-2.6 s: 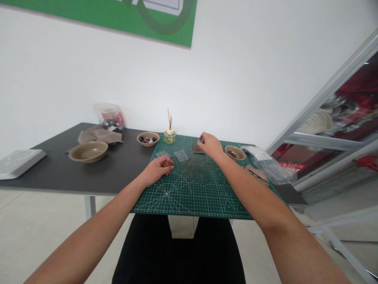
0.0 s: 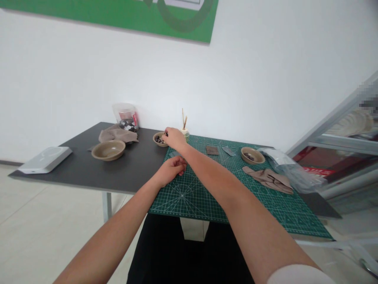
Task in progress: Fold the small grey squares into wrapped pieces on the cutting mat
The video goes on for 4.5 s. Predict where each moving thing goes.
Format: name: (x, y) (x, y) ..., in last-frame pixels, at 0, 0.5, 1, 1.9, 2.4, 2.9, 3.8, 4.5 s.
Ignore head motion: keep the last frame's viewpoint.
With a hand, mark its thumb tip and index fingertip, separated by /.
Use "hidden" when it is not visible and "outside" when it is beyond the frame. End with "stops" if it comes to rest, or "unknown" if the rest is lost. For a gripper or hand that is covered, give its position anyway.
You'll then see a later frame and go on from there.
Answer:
small grey sandpaper square: (229, 151) (229, 151) (229, 151) (227, 150) (226, 150) hidden hidden (220, 155)
small dark stone: (166, 133) (194, 159) (204, 167) (202, 167) (198, 164) (194, 162) (186, 156) (191, 158)
left hand: (188, 167)/(187, 165) (190, 165)/(188, 159) (208, 173)/(204, 172) (207, 170)/(200, 169) (207, 170)/(200, 169) (199, 163)/(195, 163) (191, 156)/(188, 158) (196, 160)/(194, 159)
right hand: (164, 135)/(164, 133) (193, 161)/(194, 158) (204, 174)/(206, 166) (220, 156)/(221, 151) (226, 153)/(228, 151) (222, 155)/(217, 147) (219, 153)/(217, 153) (219, 157)/(218, 154)

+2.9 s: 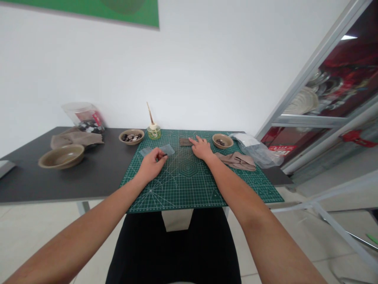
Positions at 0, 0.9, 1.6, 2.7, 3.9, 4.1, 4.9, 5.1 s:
small grey sandpaper square: hidden hidden (192, 146) (176, 158) (168, 157) stops
small dark stone: (160, 156) (152, 152) (158, 152) (168, 159) hidden hidden hidden hidden
left hand: (166, 156)/(162, 158) (158, 151)/(155, 153) (163, 154)/(162, 153) (170, 161)/(166, 161) (169, 161)/(165, 165) (167, 161)/(165, 164) (169, 160)/(165, 162) (169, 159)/(165, 160)
right hand: (193, 146)/(189, 138) (190, 144)/(189, 144) (190, 148)/(190, 145) (176, 159)/(172, 157) (173, 164)/(165, 155) stops

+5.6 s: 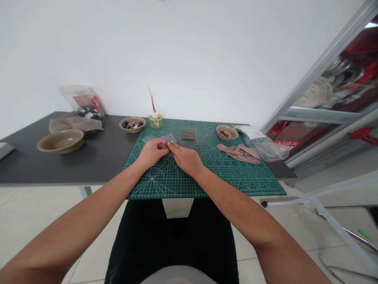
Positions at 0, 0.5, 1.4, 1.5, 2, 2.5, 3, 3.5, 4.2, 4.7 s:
left hand: (170, 150)/(167, 150) (171, 149)/(166, 149) (171, 148)/(166, 148) (172, 148)/(166, 149) (172, 146)/(166, 142) (171, 145)/(167, 144) (169, 149)/(166, 149) (171, 149)/(167, 149) (172, 147)/(166, 146) (173, 147)/(164, 145)

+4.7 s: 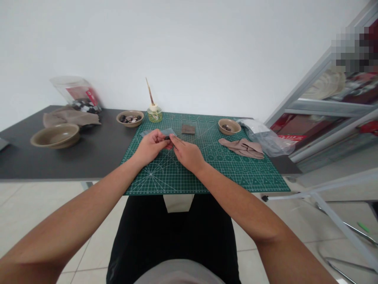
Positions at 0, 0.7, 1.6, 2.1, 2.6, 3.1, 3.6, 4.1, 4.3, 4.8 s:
small grey sandpaper square: (172, 139) (169, 138) (170, 138) (173, 138) (179, 136) (177, 141) stops
left hand: (172, 142)/(163, 140) (169, 145)/(163, 142) (172, 142)/(167, 141) (172, 141)/(166, 140) (172, 145)/(167, 141) (175, 146)/(170, 139) (173, 145)/(172, 143) (173, 145)/(174, 143) (172, 145)/(173, 143) (173, 146)/(171, 144)
right hand: (175, 148)/(168, 136) (174, 147)/(166, 137) (175, 147)/(168, 137) (176, 147)/(169, 137) (182, 137)/(178, 133) (178, 142)/(174, 140) (176, 142)/(174, 141) stops

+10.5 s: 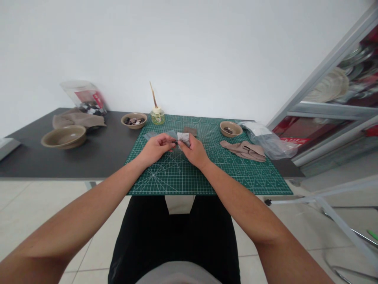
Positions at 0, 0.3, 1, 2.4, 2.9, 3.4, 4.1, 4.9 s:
small grey sandpaper square: (183, 138) (180, 140) (178, 140) (179, 141) (179, 141) (185, 138) (178, 146) (178, 150)
left hand: (177, 145)/(173, 144) (176, 148)/(172, 145) (176, 149)/(170, 147) (177, 149)/(169, 146) (177, 150)/(171, 144) (173, 145)/(173, 142) (169, 144)/(172, 138) (174, 148)/(173, 147)

